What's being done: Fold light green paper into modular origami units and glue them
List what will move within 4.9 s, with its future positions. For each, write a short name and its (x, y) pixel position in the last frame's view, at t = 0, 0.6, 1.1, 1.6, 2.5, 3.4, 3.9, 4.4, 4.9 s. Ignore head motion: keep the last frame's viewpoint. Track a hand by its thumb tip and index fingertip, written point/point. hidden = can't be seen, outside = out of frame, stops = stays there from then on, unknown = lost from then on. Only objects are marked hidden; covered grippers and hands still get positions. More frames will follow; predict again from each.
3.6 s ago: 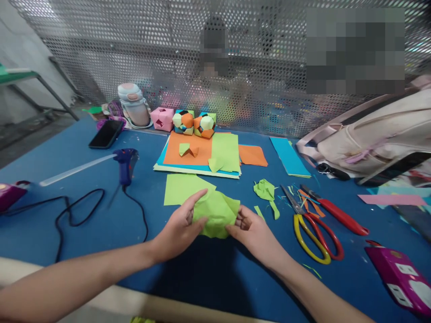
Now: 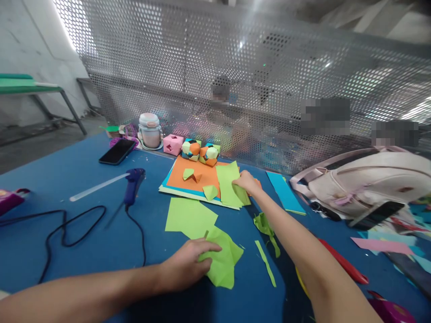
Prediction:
creased light green paper square: (222, 257) (221, 256) (222, 256) (223, 255) (221, 256) (227, 260) (215, 234) (213, 222) (213, 222)
crumpled light green paper square: (263, 223) (263, 223) (263, 223) (263, 223) (263, 223) (263, 223) (262, 226) (235, 252) (221, 254)
stack of green and orange paper rectangles: (230, 185) (238, 177) (277, 179) (279, 184) (283, 195) stops
small folded light green origami unit: (210, 192) (210, 192) (210, 192) (210, 192) (210, 183) (215, 183) stops
flat light green paper square: (198, 220) (198, 220) (198, 220) (198, 220) (198, 220) (178, 226) stops
left hand: (209, 261)/(222, 251) (208, 262)/(222, 250) (208, 260)/(222, 249) (209, 260)/(222, 251) (208, 261)/(224, 253) (213, 265)/(227, 261) (204, 241)/(209, 217) (214, 243)/(214, 223) (216, 241)/(216, 235)
right hand: (234, 176)/(237, 174) (242, 170)/(244, 169) (280, 171)/(282, 170) unknown

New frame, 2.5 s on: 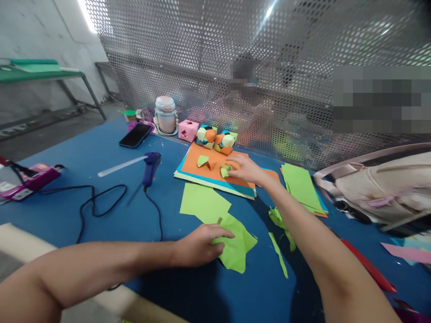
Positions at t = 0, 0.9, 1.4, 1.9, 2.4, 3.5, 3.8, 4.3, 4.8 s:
creased light green paper square: (236, 242) (241, 248) (227, 220) (225, 205) stops
crumpled light green paper square: (276, 218) (276, 218) (281, 218) (251, 241) (236, 241) (234, 247) (234, 248) (236, 250) (243, 244)
flat light green paper square: (211, 206) (191, 209) (186, 207) stops
left hand: (220, 245)/(236, 239) (225, 249)/(239, 247) (217, 226)/(223, 204) (228, 229)/(229, 210) (231, 227)/(230, 222) (229, 225)/(226, 228) (234, 237)/(229, 234) (227, 230)/(225, 228) (232, 247)/(232, 232)
right hand: (228, 174)/(223, 162) (262, 207)/(259, 194) (274, 207)/(272, 209) (253, 228)/(250, 232) (242, 246)/(241, 230) (247, 251)/(238, 252) (248, 252)/(241, 257) (261, 236)/(253, 231) (251, 229)/(246, 231)

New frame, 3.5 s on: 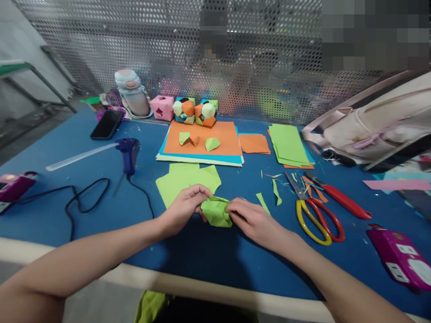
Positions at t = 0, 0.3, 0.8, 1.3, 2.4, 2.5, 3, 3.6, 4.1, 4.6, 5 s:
crumpled light green paper square: (217, 212) (217, 213) (219, 214) (226, 207) (223, 201) (224, 202) (226, 204) (227, 197) (233, 194) (228, 208) (224, 211)
left hand: (212, 194)/(211, 198) (217, 204)/(214, 202) (211, 199)/(209, 198) (217, 213)/(216, 200) (209, 210)/(213, 186) (209, 210)/(215, 188) (221, 216)/(219, 188) (225, 228)/(242, 218) (236, 226)/(232, 198) (233, 231)/(228, 196) (228, 239)/(227, 202)
right hand: (231, 213)/(224, 216) (233, 214)/(226, 220) (241, 197)/(235, 195) (234, 194)/(232, 196) (238, 221)/(231, 226) (241, 222)/(232, 228) (240, 223)/(231, 221) (229, 219)/(219, 212) (231, 220)/(216, 204) (234, 218)/(225, 198) (230, 219)/(226, 196)

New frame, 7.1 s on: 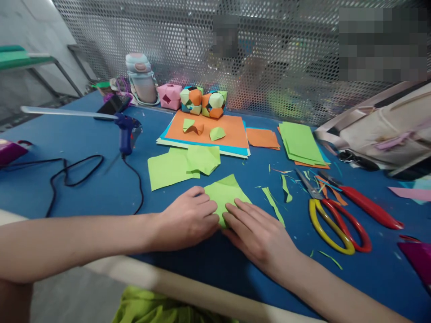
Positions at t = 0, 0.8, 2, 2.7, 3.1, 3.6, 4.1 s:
crumpled light green paper square: (226, 197) (229, 199) (231, 212) (230, 215) (230, 222) (224, 223) (222, 223)
left hand: (218, 222)/(209, 225) (217, 222)/(220, 213) (220, 290)/(238, 224) (216, 306)/(240, 234) (221, 305)/(238, 238) (212, 211)/(218, 213) (209, 207)/(213, 203)
right hand: (228, 228)/(224, 216) (235, 222)/(227, 215) (242, 272)/(231, 228) (251, 200)/(240, 192) (231, 198)/(228, 202) (233, 206)/(227, 208) (235, 210)/(228, 210)

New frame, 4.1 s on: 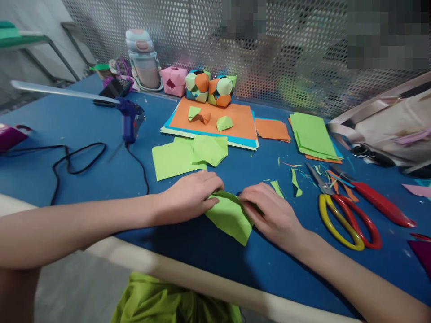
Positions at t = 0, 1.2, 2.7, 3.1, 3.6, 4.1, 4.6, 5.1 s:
crumpled light green paper square: (230, 215) (237, 199) (239, 202) (233, 203) (218, 205) (214, 205) stops
left hand: (216, 198)/(220, 195) (216, 183)/(221, 181) (217, 184)/(217, 184) (209, 178)/(214, 182) (207, 176)/(212, 181) stops
right hand: (244, 202)/(237, 203) (250, 191)/(249, 189) (257, 202)/(241, 190) (252, 203)/(235, 198) (240, 218)/(217, 209) (231, 219)/(214, 209) stops

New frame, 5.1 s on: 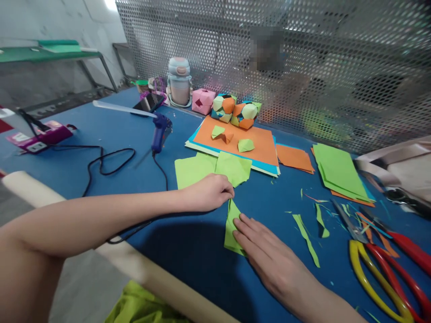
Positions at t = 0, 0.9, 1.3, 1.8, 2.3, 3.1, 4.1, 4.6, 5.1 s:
crumpled light green paper square: (233, 230) (232, 231) (232, 230) (233, 229) (234, 232) (238, 231) (244, 239) (239, 234) (236, 236)
left hand: (229, 195)/(234, 202) (232, 198)/(234, 202) (232, 195)/(234, 202) (233, 197)/(237, 205) (235, 213)/(232, 218) (236, 236)/(233, 220) (230, 241)/(242, 210) (229, 244)/(242, 205) (232, 247)/(234, 213)
right hand: (254, 250)/(231, 236) (254, 250)/(232, 235) (253, 251)/(231, 235) (251, 249)/(232, 234) (247, 248)/(233, 236) (254, 253)/(234, 245) (268, 246)/(260, 259) (256, 245)/(244, 238) (256, 250)/(238, 237)

